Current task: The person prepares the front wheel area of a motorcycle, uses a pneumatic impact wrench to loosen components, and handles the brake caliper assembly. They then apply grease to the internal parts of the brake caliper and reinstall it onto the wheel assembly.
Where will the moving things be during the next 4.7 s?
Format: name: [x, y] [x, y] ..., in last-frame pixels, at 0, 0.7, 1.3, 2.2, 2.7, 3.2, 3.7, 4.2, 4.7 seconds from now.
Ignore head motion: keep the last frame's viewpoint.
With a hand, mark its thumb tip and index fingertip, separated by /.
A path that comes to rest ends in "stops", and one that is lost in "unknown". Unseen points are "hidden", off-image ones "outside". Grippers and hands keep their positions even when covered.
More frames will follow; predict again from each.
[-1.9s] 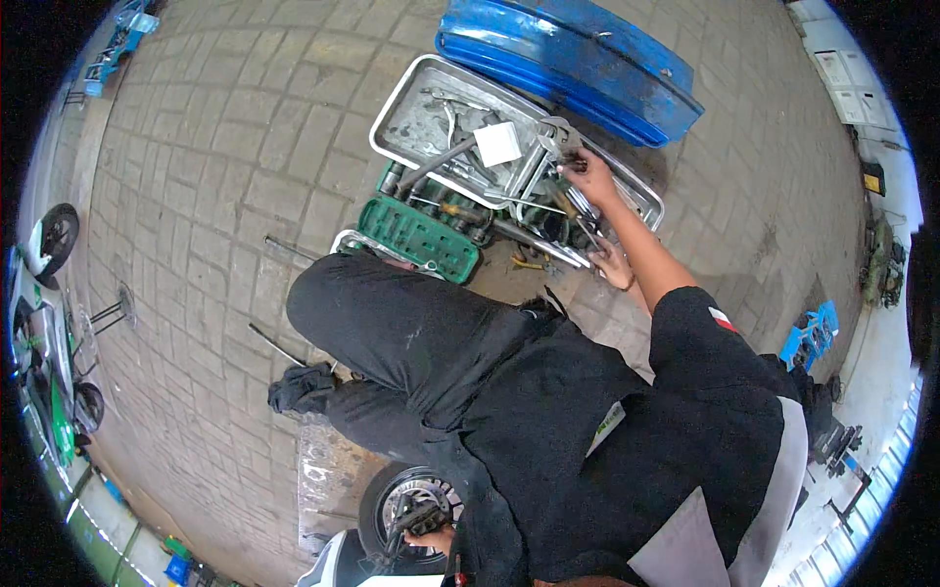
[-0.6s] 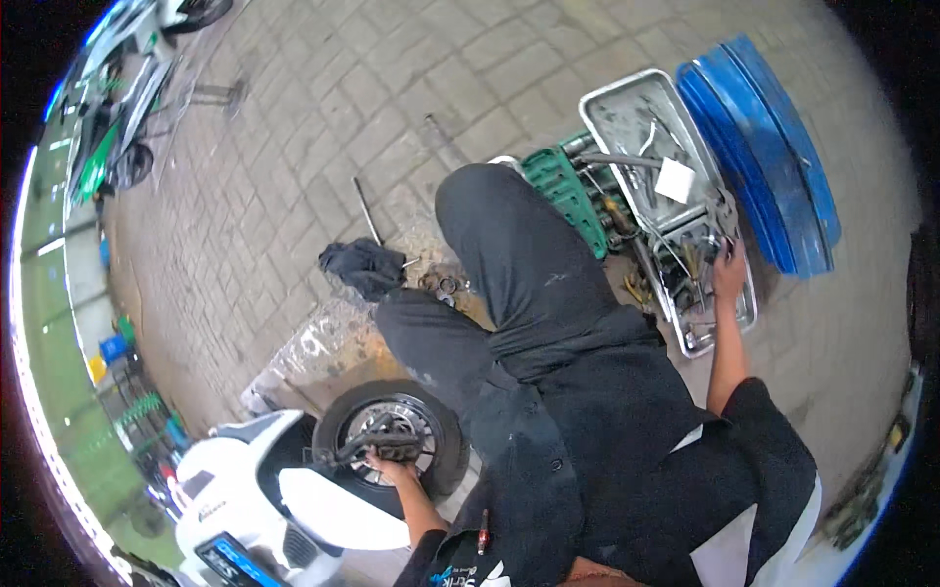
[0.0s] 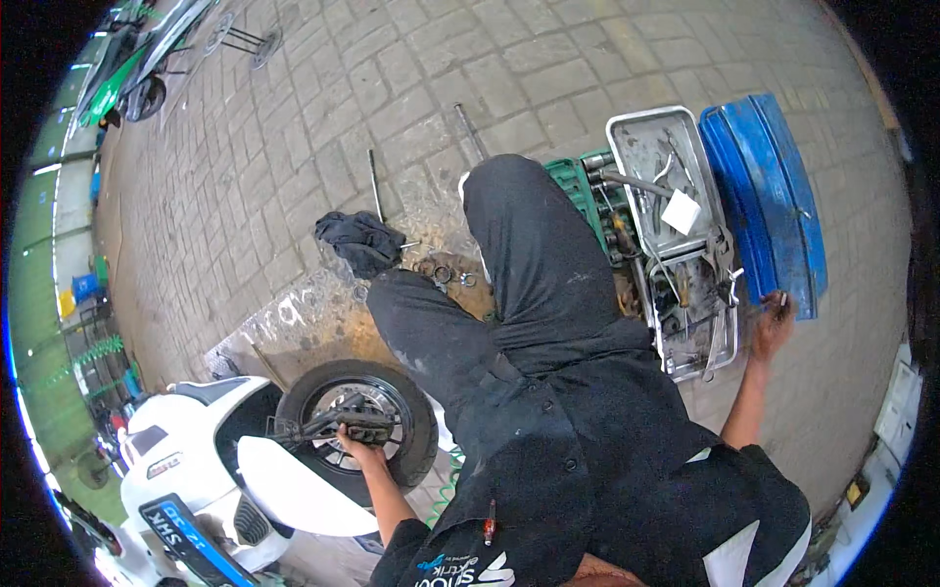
grey metal brake caliper: [367, 427] [356, 403] [334, 422] [329, 373] [329, 372] [328, 360] [330, 364] [337, 357] [332, 337]
silver L-shaped hex key: [777, 302] [380, 280] [339, 408] [349, 380] [347, 370] [339, 363] [382, 351] [393, 336] [354, 327]
left hand: [337, 426]/[349, 412] [327, 407]/[332, 394] [324, 449]/[306, 412] [314, 378]/[308, 374] [311, 369]/[310, 372] [306, 375]/[305, 365] [309, 373]/[308, 371] [316, 357]/[313, 352] [305, 350]/[306, 345]
right hand: [775, 295]/[779, 290] [386, 285]/[384, 273] [337, 409]/[348, 404] [345, 383]/[357, 370] [347, 372]/[355, 357] [335, 367]/[354, 357] [336, 360]/[353, 346] [341, 342]/[354, 325] [344, 332]/[364, 319]

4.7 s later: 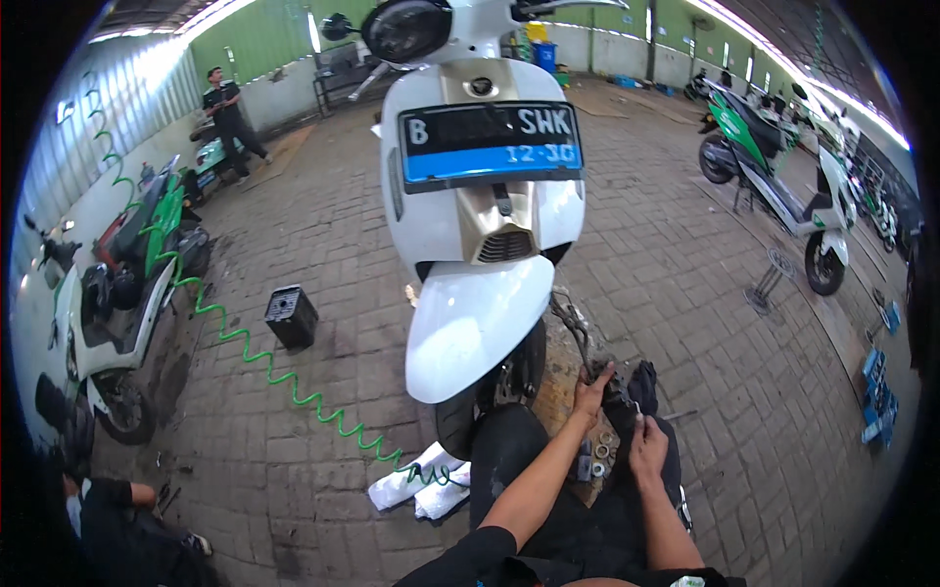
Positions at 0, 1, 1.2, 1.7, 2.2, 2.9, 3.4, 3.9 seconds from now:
grey metal brake caliper: [617, 392] [604, 398] [597, 397] [595, 399] [596, 396] [583, 402] [583, 399] [594, 401]
silver L-shaped hex key: [639, 421] [625, 420] [620, 391] [621, 394] [626, 401] [595, 437] [594, 436] [625, 407]
left hand: [612, 366]/[607, 362] [597, 370]/[604, 377] [597, 375]/[597, 381] [593, 366]/[599, 377] [598, 366]/[595, 372] [586, 370]/[581, 375] [587, 366]/[581, 373] [592, 369]/[591, 377]
right hand: [642, 414]/[639, 429] [636, 421]/[642, 411] [638, 371]/[653, 363] [638, 373]/[630, 390] [636, 400]/[625, 402] [608, 439]/[606, 445] [608, 438]/[600, 444] [631, 423]/[622, 409]

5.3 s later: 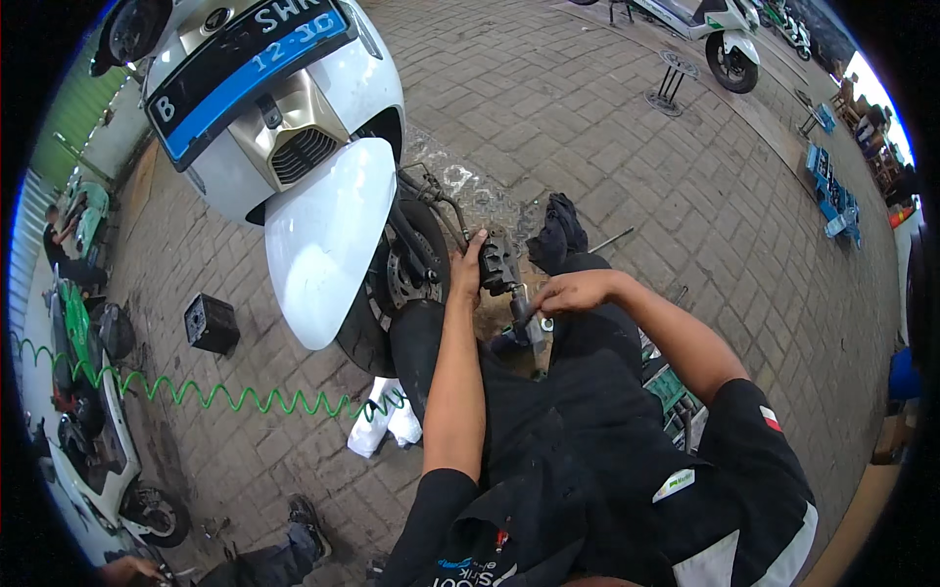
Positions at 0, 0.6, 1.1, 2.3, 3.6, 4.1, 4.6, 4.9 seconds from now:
grey metal brake caliper: [498, 261] [500, 260] [509, 255] [475, 267] [473, 277] [478, 278] [468, 286] [474, 290]
silver L-shaped hex key: [526, 316] [517, 238] [535, 277] hidden hidden hidden hidden hidden
worn dark brake pad: hidden hidden hidden hidden hidden [507, 272] [524, 284] [552, 235]
left hand: [482, 231]/[482, 235] [482, 232]/[487, 236] [484, 226]/[493, 230] [462, 239]/[467, 239] [444, 250]/[471, 242] [448, 250]/[477, 244] [440, 259]/[466, 254] [438, 268]/[465, 259]
right hand: [544, 299]/[531, 301] [539, 275]/[524, 259] [521, 284]/[545, 284] [524, 260]/[529, 254] [588, 279]/[590, 257] [513, 293]/[495, 249] [545, 284]/[543, 275] [544, 225]/[544, 226]

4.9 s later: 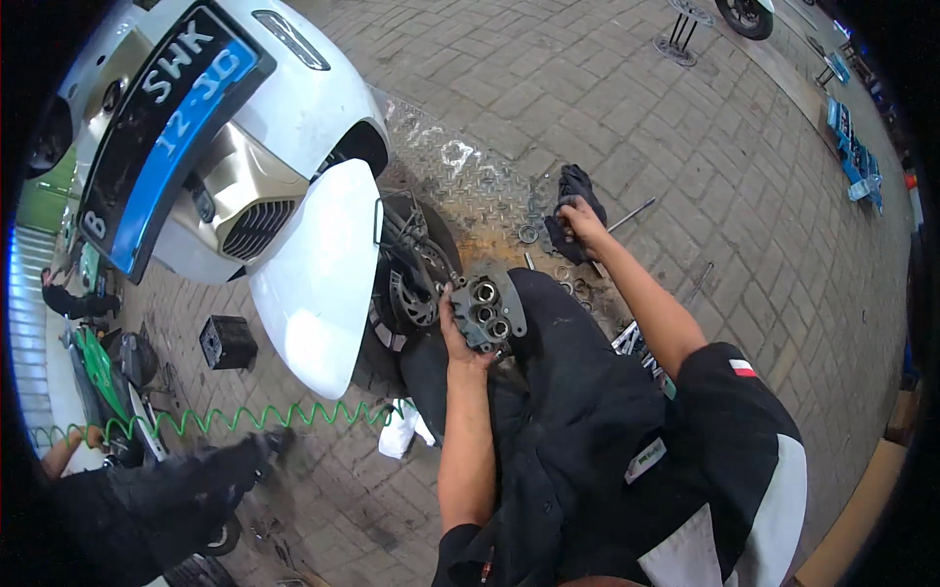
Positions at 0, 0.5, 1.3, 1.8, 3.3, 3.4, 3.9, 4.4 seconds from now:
grey metal brake caliper: [486, 310] [485, 323] [496, 328] [496, 329] [479, 303] [479, 303] [469, 325] [482, 292]
worn dark brake pad: [567, 223] [549, 238] [532, 249] [396, 117] [655, 282] [596, 279] hidden hidden
new black brake pad: hidden hidden hidden hidden [544, 394] [544, 394] [586, 337] [631, 263]
small clear plastic wrapper: hidden hidden hidden hidden [544, 394] [544, 394] [582, 334] [623, 257]
left hand: [445, 289]/[474, 275] [444, 304]/[473, 292] [454, 313]/[480, 299] [452, 317]/[479, 302] [452, 277]/[468, 273] [450, 278]/[469, 276] [427, 297]/[450, 293] [441, 282]/[469, 271]
right hand: [557, 213]/[558, 213] [546, 244]/[551, 227] [542, 253]/[541, 238] [385, 110]/[393, 109] [644, 290]/[645, 282] [604, 303]/[599, 289] [500, 396]/[487, 392] [619, 269]/[628, 255]

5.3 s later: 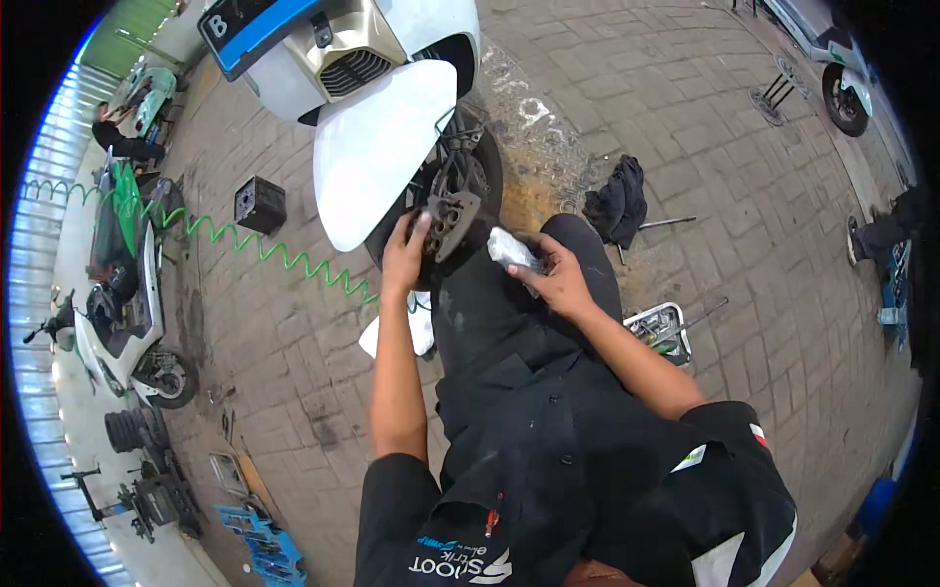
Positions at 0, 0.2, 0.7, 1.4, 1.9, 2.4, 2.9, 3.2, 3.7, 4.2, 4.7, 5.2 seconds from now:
new black brake pad: [519, 255] [499, 271] [428, 300] [468, 315] [490, 324] [512, 304] [477, 276] [476, 296] [494, 295] [489, 281] [473, 291] [466, 265]
small clear plastic wrapper: [510, 249] [489, 268] [425, 299] [467, 319] [489, 328] [506, 311] [476, 280] [477, 298] [487, 295] [459, 300] [453, 328] [464, 308]
left hand: [435, 222]/[426, 221] [418, 254]/[398, 233] [464, 291]/[454, 278] [492, 302]/[490, 301] [513, 291]/[504, 321] [483, 269]/[505, 299] [487, 280]/[500, 268] [460, 275]/[507, 288] [491, 280]/[500, 291] [443, 281]/[456, 289] [482, 355]/[466, 319] [487, 310]/[477, 294]
right hand: [513, 268]/[517, 246] [503, 283]/[511, 254] [501, 306]/[491, 268] [511, 284]/[516, 277] [510, 279]/[543, 285] [520, 249]/[543, 268] [509, 278]/[519, 264] [506, 274]/[511, 274] [520, 303]/[517, 281] [514, 288]/[520, 275] [504, 281]/[498, 283] [503, 249]/[496, 246]

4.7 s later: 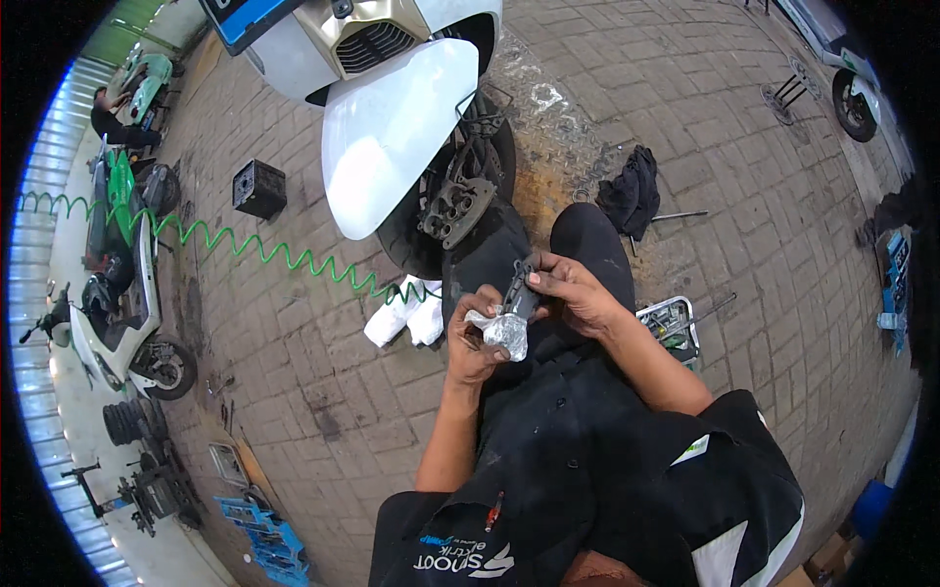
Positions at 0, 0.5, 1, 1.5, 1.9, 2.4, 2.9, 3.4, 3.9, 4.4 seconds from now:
grey metal brake caliper: [457, 210] [457, 210] [457, 210] [457, 210] [477, 188] [450, 189] [429, 188] [431, 195] [455, 194] [501, 225]
new black brake pad: [520, 291] [526, 259] [613, 198] [658, 331] [678, 352] [667, 319] [650, 334] [669, 319] [650, 278] [539, 253]
small clear plastic wrapper: [501, 332] [518, 305] [537, 334] [635, 327] [671, 340] [661, 312] [662, 317] [667, 310] hidden hidden
left hand: [508, 351]/[490, 313] [511, 303]/[502, 287] [517, 333]/[506, 334] [633, 321]/[637, 309] [497, 169]/[481, 138] [474, 213]/[437, 171] [448, 216]/[411, 175] [443, 225]/[419, 176] [460, 225]/[428, 175] [525, 243]/[473, 192]
right hand: [531, 273]/[522, 275] [532, 241]/[523, 237] [624, 179]/[608, 179] [630, 336]/[633, 312] [669, 344]/[677, 343] [662, 323]/[671, 314] [645, 343]/[653, 334] [663, 318]/[673, 319] [640, 251]/[642, 257] [518, 201]/[513, 200]

